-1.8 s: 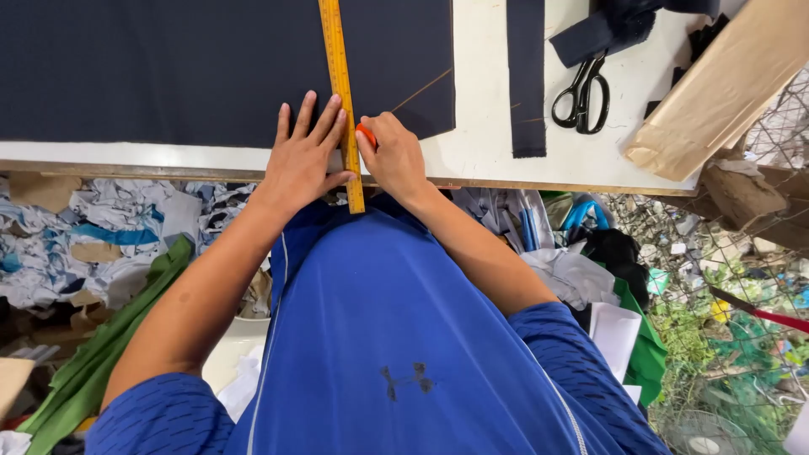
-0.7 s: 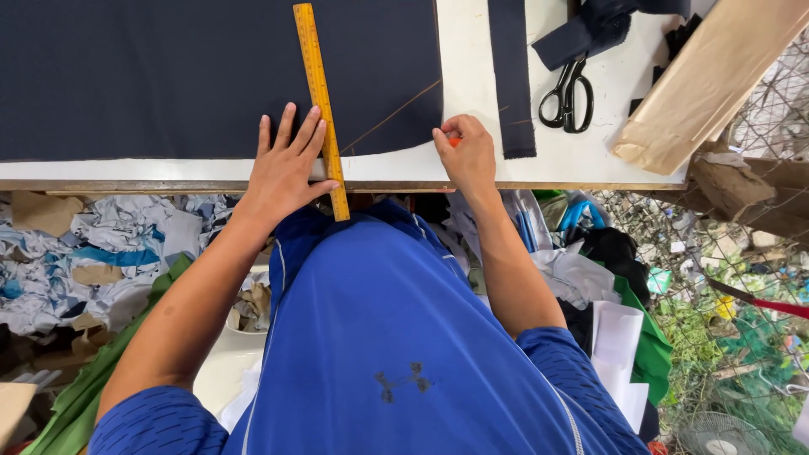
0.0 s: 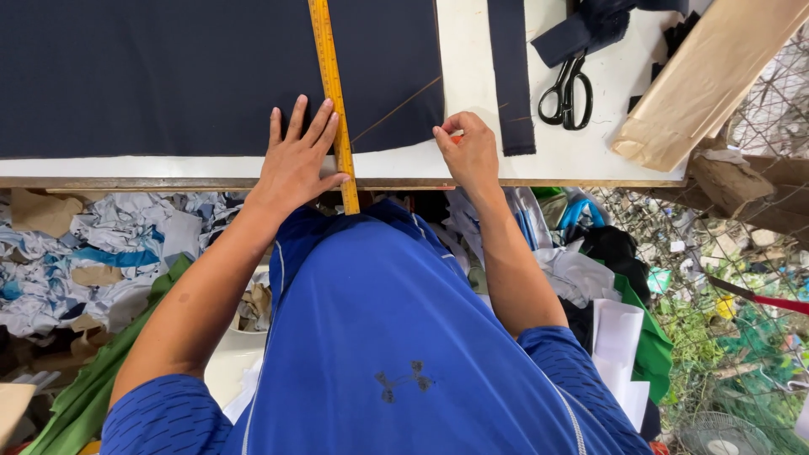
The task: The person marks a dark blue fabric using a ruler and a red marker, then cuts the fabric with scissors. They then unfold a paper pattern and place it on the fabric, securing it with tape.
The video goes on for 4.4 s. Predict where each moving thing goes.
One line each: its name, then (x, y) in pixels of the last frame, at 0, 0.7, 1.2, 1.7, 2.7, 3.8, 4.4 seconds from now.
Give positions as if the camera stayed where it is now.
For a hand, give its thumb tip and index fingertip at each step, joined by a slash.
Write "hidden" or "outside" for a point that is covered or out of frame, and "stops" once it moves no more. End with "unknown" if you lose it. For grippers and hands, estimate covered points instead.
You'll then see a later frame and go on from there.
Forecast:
yellow wooden ruler: (334, 101) (337, 103) (348, 176) (348, 177) (349, 178) (339, 116) (82, 32)
round orange-red tailor's chalk: (455, 136) (437, 150) (391, 134) (372, 137) (371, 152) (444, 138) (448, 138)
cut navy trouser panel: (190, 76) (210, 69) (199, 73) (193, 75) (204, 68) (186, 50) (179, 10)
left hand: (348, 178)/(337, 116) (350, 180)/(338, 115) (341, 180)/(332, 125) (345, 180)/(331, 124) (342, 181)/(334, 123) (351, 178)/(340, 118) (142, 112)/(89, 44)
right hand: (435, 130)/(443, 132) (417, 122)/(421, 115) (383, 138)/(388, 118) (369, 141)/(369, 129) (374, 135)/(366, 134) (428, 126)/(438, 116) (432, 127)/(441, 147)

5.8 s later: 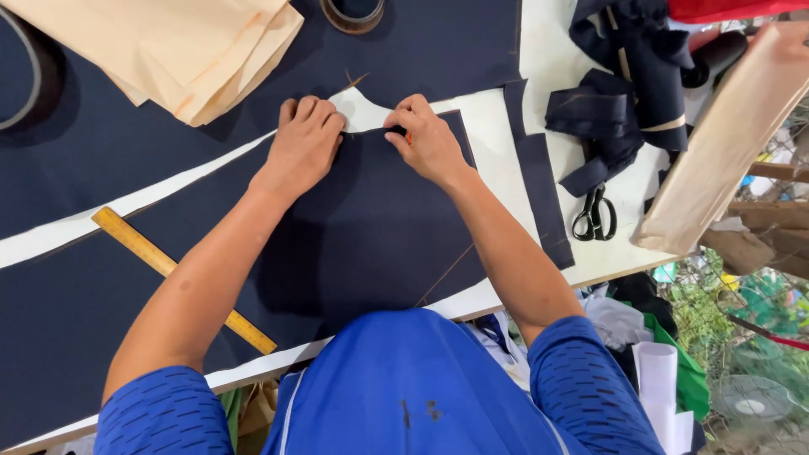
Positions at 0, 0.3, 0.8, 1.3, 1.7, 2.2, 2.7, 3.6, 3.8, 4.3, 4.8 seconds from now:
round orange-red tailor's chalk: (408, 136) (409, 140) (409, 146) (409, 149) (408, 150) (410, 150) (418, 128) (365, 136) (368, 139) (366, 127) (359, 123)
left hand: (340, 136)/(336, 127) (340, 138)/(328, 131) (332, 134)/(331, 131) (333, 136)/(330, 131) (333, 130)/(328, 135) (340, 141)/(339, 140) (348, 144)/(344, 146) stops
right hand: (389, 137)/(389, 129) (388, 136)/(391, 131) (390, 135)/(388, 131) (391, 132)/(389, 133) (392, 132)/(390, 135) (391, 133)/(391, 134) (395, 109)/(396, 118) (357, 131)/(366, 128) (358, 137)/(371, 136) (362, 129)/(360, 115) (357, 123)/(363, 120)

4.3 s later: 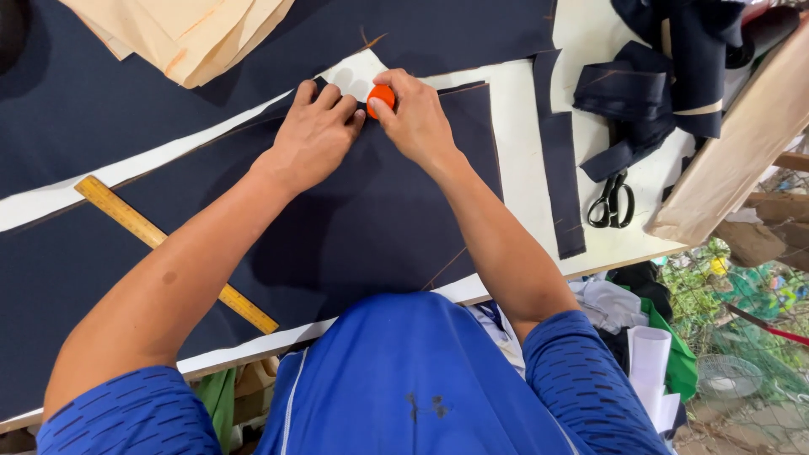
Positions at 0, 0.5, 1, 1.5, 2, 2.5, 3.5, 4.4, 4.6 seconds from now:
yellow wooden ruler: (169, 248) (169, 248) (169, 248) (169, 248) (200, 250) (307, 185) (527, 82) stops
round orange-red tailor's chalk: (380, 100) (373, 94) (379, 99) (519, 176) (525, 196) stops
cut navy trouser panel: (291, 235) (286, 238) (291, 235) (275, 220) (275, 220) (329, 215) (217, 249) (155, 257) (249, 237)
left hand: (344, 113)/(343, 124) (345, 116)/(349, 121) (360, 111)/(349, 115) (192, 211)/(194, 194) (242, 275)/(191, 262) (305, 243)/(297, 233) (307, 248)/(302, 231) (192, 293)/(148, 280) (256, 285)/(223, 258)
right hand: (377, 102)/(376, 86) (371, 94)/(378, 91) (372, 97)/(378, 92) (520, 171)/(524, 164) (487, 229)/(513, 207) (498, 229)/(516, 217) (455, 227)/(467, 196) (322, 243)/(328, 232) (422, 217)/(424, 213)

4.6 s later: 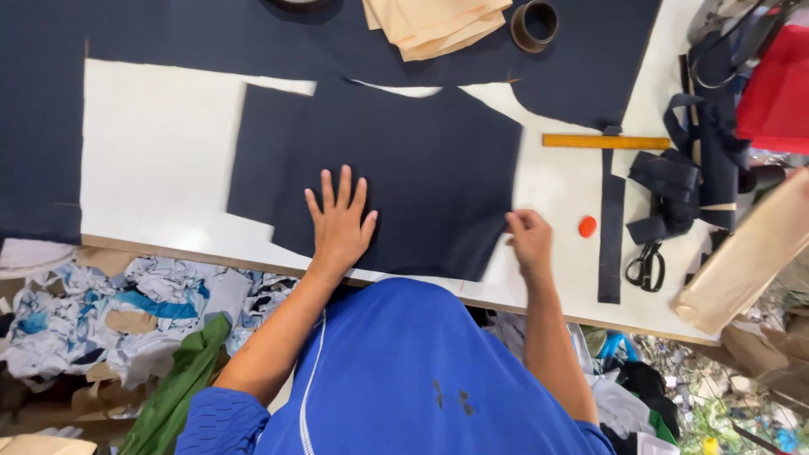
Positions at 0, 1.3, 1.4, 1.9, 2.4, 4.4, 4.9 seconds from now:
yellow wooden ruler: (607, 142) (607, 142) (607, 142) (607, 142) (607, 142) (579, 240) (627, 211)
cut navy trouser panel: (386, 177) (458, 199) (499, 219) (728, 232) (691, 225) stops
large navy fabric sheet: (240, 35) (240, 35) (240, 35) (240, 35) (240, 35) (240, 35) (358, 65)
narrow navy fabric strip: (612, 217) (612, 217) (612, 217) (612, 217) (612, 217) (600, 290) (608, 250)
left hand: (373, 215)/(360, 185) (455, 207)/(452, 195) (497, 216)/(494, 203) (698, 216)/(694, 183) (350, 147)/(333, 123) unknown
right hand: (509, 216)/(509, 216) (520, 226)/(522, 205) (559, 243)/(565, 224) (804, 255)/outside (633, 211)/(655, 198) (560, 262)/(582, 256) (616, 247)/(624, 242)

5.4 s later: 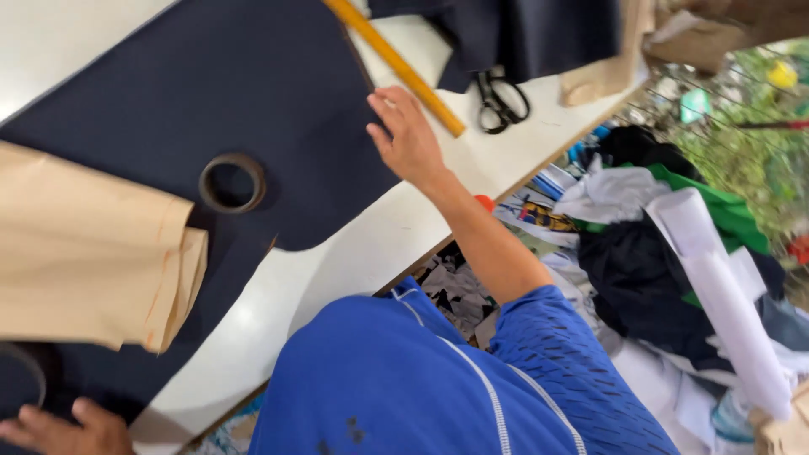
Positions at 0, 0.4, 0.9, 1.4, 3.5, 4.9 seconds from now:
large navy fabric sheet: (152, 139) (90, 326) stops
large metal ring weight: (10, 379) (10, 379) (23, 366) outside outside outside
small metal ring weight: (233, 183) (233, 183) (233, 177) (216, 181) outside outside
tan paper pattern: (89, 253) (89, 253) (89, 253) (89, 253) (57, 232) (186, 213)
left hand: (73, 402)/(23, 412) (86, 392)/(40, 402) (70, 386)/(34, 383) outside unknown
right hand: (369, 123)/(370, 98) (201, 242)/(192, 209) (209, 197)/(204, 164) (197, 199)/(183, 166) (133, 251)/(126, 181) (268, 234)/(239, 243)

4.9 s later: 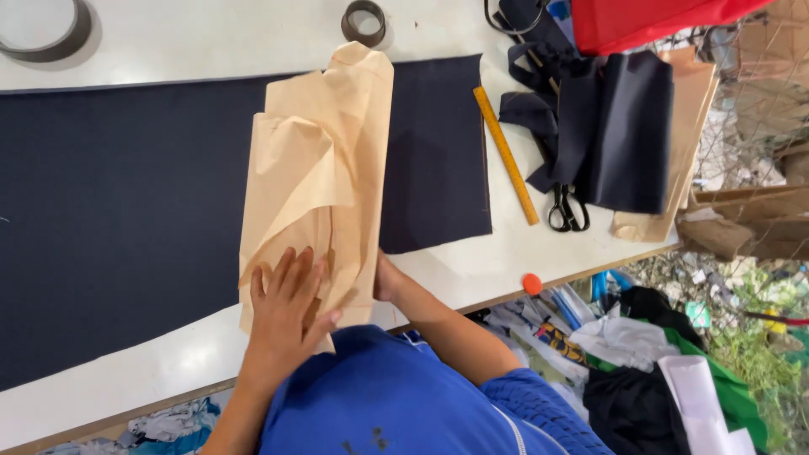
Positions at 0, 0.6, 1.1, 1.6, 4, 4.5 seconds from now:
tan paper pattern: (316, 190) (297, 213) (309, 205) (223, 208) (423, 145) (329, 151)
left hand: (337, 311)/(322, 261) (276, 269)/(247, 225) (233, 244)/(239, 235) outside unknown
right hand: (383, 221)/(340, 228) (335, 277)/(351, 252) (357, 253)/(358, 238) (450, 240)/(445, 244) (536, 48)/(538, 46) unknown

